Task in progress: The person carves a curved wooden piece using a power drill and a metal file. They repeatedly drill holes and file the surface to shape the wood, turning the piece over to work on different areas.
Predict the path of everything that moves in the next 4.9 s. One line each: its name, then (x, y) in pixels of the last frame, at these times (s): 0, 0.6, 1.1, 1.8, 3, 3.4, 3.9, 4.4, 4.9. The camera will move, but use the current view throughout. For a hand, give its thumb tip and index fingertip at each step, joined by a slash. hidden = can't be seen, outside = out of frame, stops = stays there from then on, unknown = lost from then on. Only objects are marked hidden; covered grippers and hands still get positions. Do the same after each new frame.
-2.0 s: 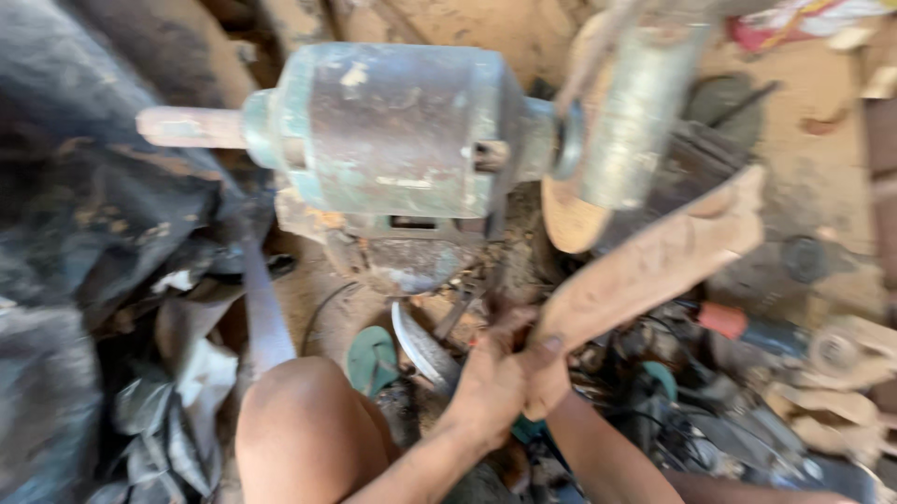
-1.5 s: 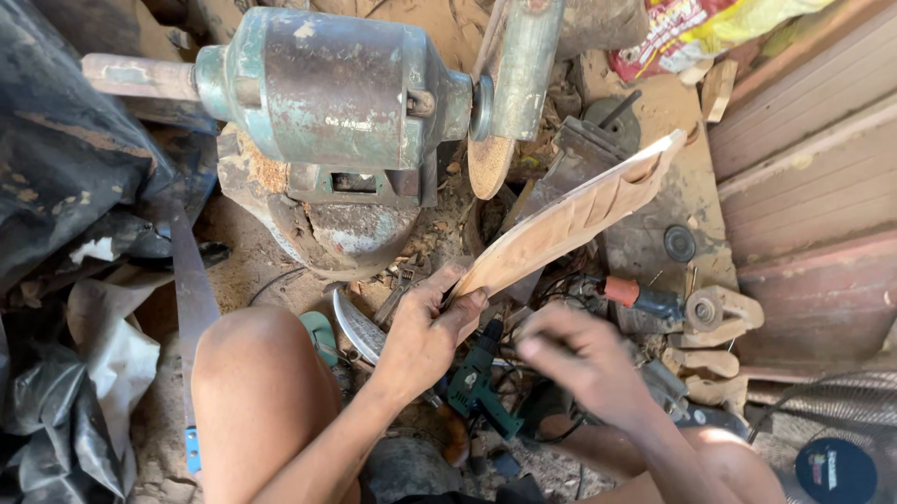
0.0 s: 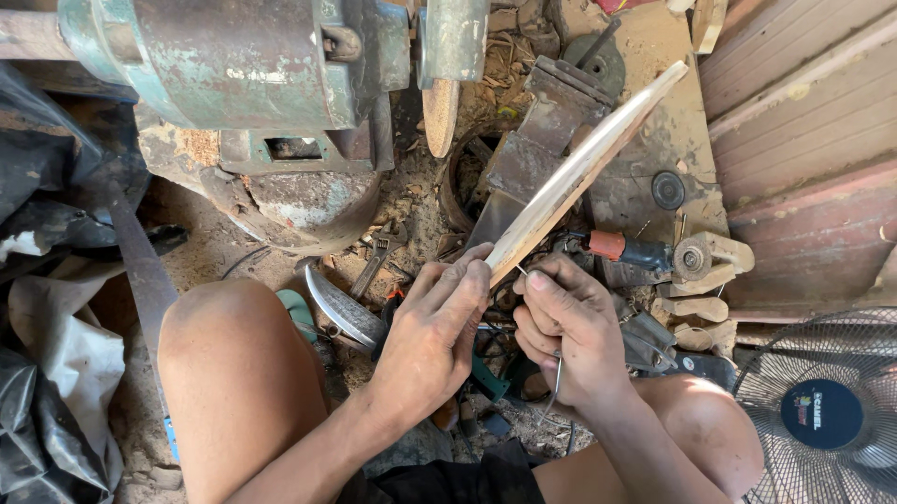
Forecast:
carved wooden sheath: (568, 189) (574, 193) (573, 170) (515, 178) (516, 180) (510, 173) (519, 177) (547, 194) (384, 165)
bent metal wire: (558, 357) (555, 348) (536, 363) (511, 289) (495, 290) (487, 292) (491, 295) (533, 312) (558, 246)
left hand: (473, 309)/(486, 262) (472, 309)/(490, 252) (474, 299)/(485, 256) (455, 270)/(452, 230) (443, 276)/(444, 238) (433, 288)/(443, 249) (434, 308)/(452, 265) (494, 309)/(491, 276) (462, 221)/(439, 180)
right hand: (530, 282)/(523, 290) (524, 288)/(508, 302) (517, 286)/(499, 308) (508, 299)/(494, 297) (492, 290)/(479, 301) (489, 311)/(481, 302) (496, 315)/(497, 302) (524, 252)/(546, 200) (427, 376)/(430, 369)

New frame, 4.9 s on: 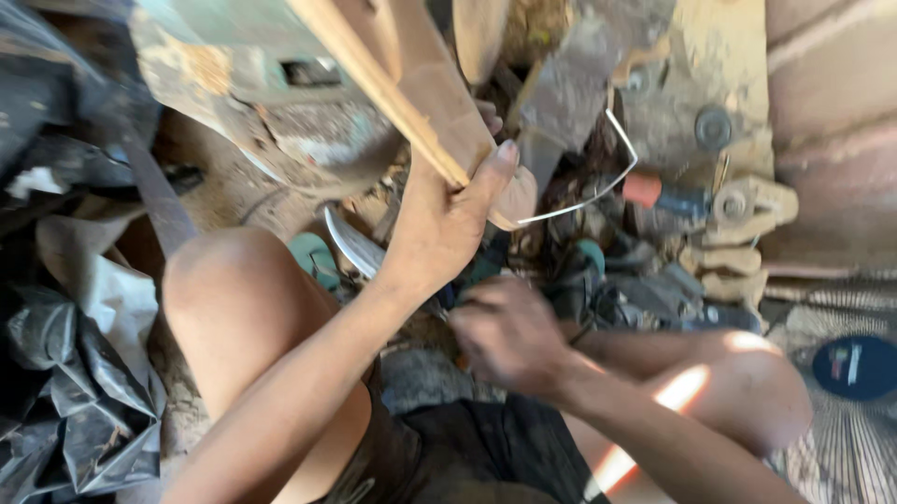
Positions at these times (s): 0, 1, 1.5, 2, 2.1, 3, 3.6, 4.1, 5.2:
carved wooden sheath: (421, 84) (215, 87) (65, 66) (185, 87) (192, 86) (164, 102) (171, 104) (264, 107) (490, 172)
bent metal wire: (617, 179) outside outside (476, 131) (482, 143) (524, 255) (463, 282) (390, 290) hidden
blue-handled cutting pliers: hidden (441, 253) (466, 252) (526, 253) (519, 255) (519, 268) (506, 271) (483, 267) hidden
left hand: (510, 149)/(481, 103) (299, 66)/(322, 50) (302, 89)/(297, 20) (381, 118)/(378, 38) (386, 122)/(378, 37) (415, 153)/(401, 57) (408, 169)/(393, 66) (351, 199)/(338, 148) (455, 260)/(464, 227)
right hand: (459, 317)/(464, 311) (427, 254)/(440, 249) (485, 278)/(458, 269) (575, 276)/(501, 266) (570, 275)/(506, 276) (564, 278)/(529, 315) (531, 283)/(514, 319) (496, 274)/(483, 293) (411, 295)/(415, 271)

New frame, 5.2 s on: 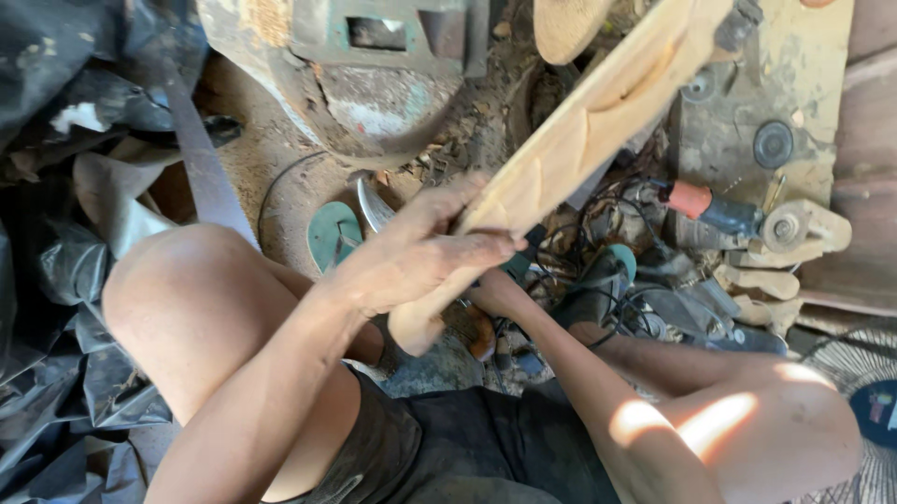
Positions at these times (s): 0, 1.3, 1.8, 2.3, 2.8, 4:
carved wooden sheath: (561, 161) (607, 159) (545, 184) (512, 186) (524, 173) (525, 172)
teal power drill: (513, 265) (513, 265) (507, 277) (579, 307) (642, 290) (628, 281)
left hand: (511, 251)/(520, 216) (533, 221)/(533, 206) (509, 220)/(483, 195) (484, 212)/(475, 191) (497, 192)/(489, 185) (497, 187)/(481, 177)
right hand: (440, 278)/(445, 254) (577, 197)/(577, 189) (487, 307)/(531, 253) (576, 351)/(580, 313) (597, 324)/(596, 299) (594, 322)/(599, 305)

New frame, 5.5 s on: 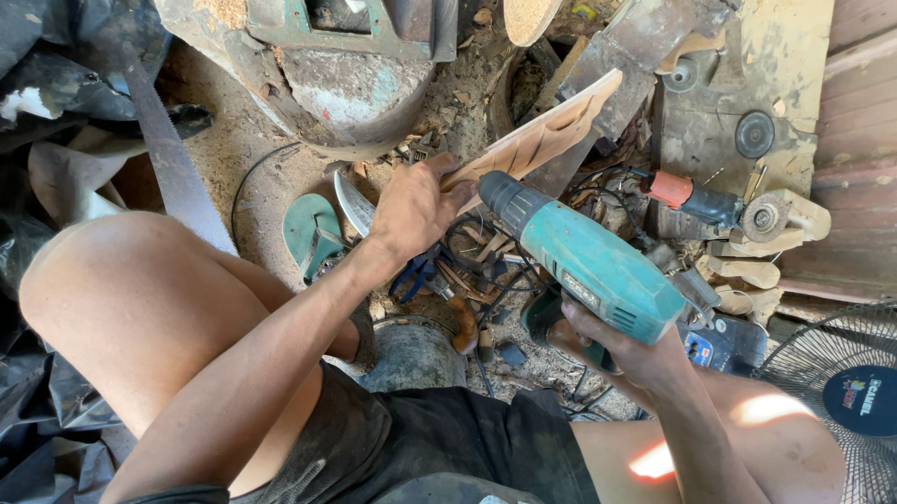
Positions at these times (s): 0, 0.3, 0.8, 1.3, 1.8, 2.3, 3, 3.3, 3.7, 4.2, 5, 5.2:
carved wooden sheath: (505, 161) (504, 160) (504, 160) (504, 160) (505, 158) (510, 163) (486, 182) (490, 173) (493, 167) (496, 155) stops
teal power drill: (589, 266) (593, 266) (591, 269) (585, 268) (579, 267) (588, 277) (659, 247) (622, 236) (618, 236) (615, 234) (606, 236) (605, 235)
left hand: (472, 185)/(459, 177) (474, 184)/(462, 171) (474, 190)/(463, 168) (468, 195)/(462, 171) (468, 196)/(466, 176) (478, 198)/(469, 185) (491, 193)/(447, 148) (481, 187)/(476, 173) (490, 176)/(478, 142) (480, 174)/(469, 141) (476, 183)/(470, 147) (478, 181)/(471, 145)
right hand: (572, 316)/(578, 294) (576, 314)/(580, 286) (575, 315)/(583, 289) (571, 316)/(573, 294) (565, 313)/(571, 290) (574, 323)/(580, 304) (621, 288)/(627, 257) (591, 281)/(596, 268) (583, 282)/(586, 268) (579, 275)/(579, 255) (574, 274)/(576, 262) (572, 273)/(575, 260)

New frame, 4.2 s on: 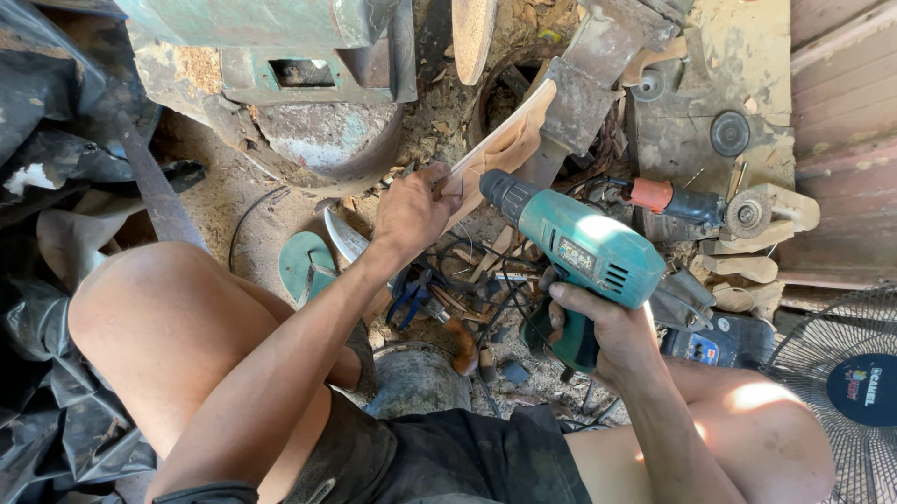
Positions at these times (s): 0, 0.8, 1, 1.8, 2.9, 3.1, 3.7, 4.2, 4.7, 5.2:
carved wooden sheath: (469, 182) (471, 184) (470, 183) (471, 184) (465, 192) (464, 197) (468, 187) (441, 197) (446, 210) (458, 196)
teal power drill: (583, 248) (576, 251) (575, 249) (574, 248) (565, 244) (558, 246) (568, 251) (617, 247) (614, 249) (585, 248)
left hand: (455, 201)/(443, 171) (454, 210)/(445, 177) (455, 208)/(446, 174) (457, 209)/(449, 177) (457, 195)/(453, 189) (449, 199)/(456, 192) (444, 203)/(451, 201) (423, 197)/(423, 173) (467, 206)/(461, 173) (447, 214)/(444, 175)
right hand: (553, 291)/(552, 271) (550, 289)/(552, 278) (548, 289)/(550, 276) (546, 286)/(551, 270) (538, 284)/(541, 265) (533, 286)/(537, 268) (543, 293)/(543, 280) (586, 289)/(586, 263) (582, 294)/(580, 269) (557, 290)/(556, 269)

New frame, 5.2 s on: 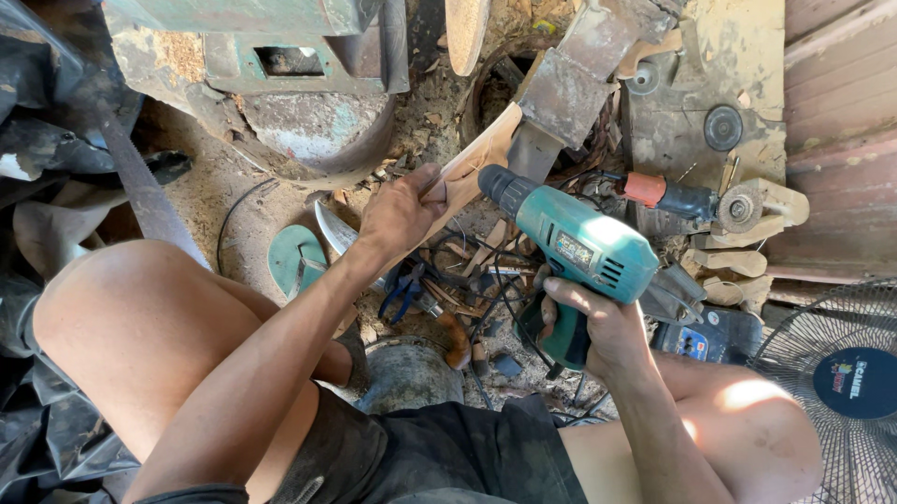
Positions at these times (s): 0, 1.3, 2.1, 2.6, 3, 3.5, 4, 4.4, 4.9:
teal power drill: (579, 244) (577, 239) (572, 239) (566, 233) (565, 232) (569, 237) (622, 236) stops
left hand: (439, 207)/(436, 168) (438, 207)/(440, 175) (442, 209)/(443, 178) (444, 207)/(443, 177) (438, 210)/(441, 177) (430, 208)/(440, 174) (425, 209)/(424, 179) (428, 223)/(428, 186) (432, 224)/(431, 186)
right hand: (550, 285)/(549, 264) (547, 279)/(550, 260) (541, 279)/(544, 257) (535, 272)/(538, 253) (537, 271)/(539, 251) (540, 277)/(544, 252) (591, 279)/(584, 247) (597, 278)/(597, 249) (593, 274)/(593, 246)

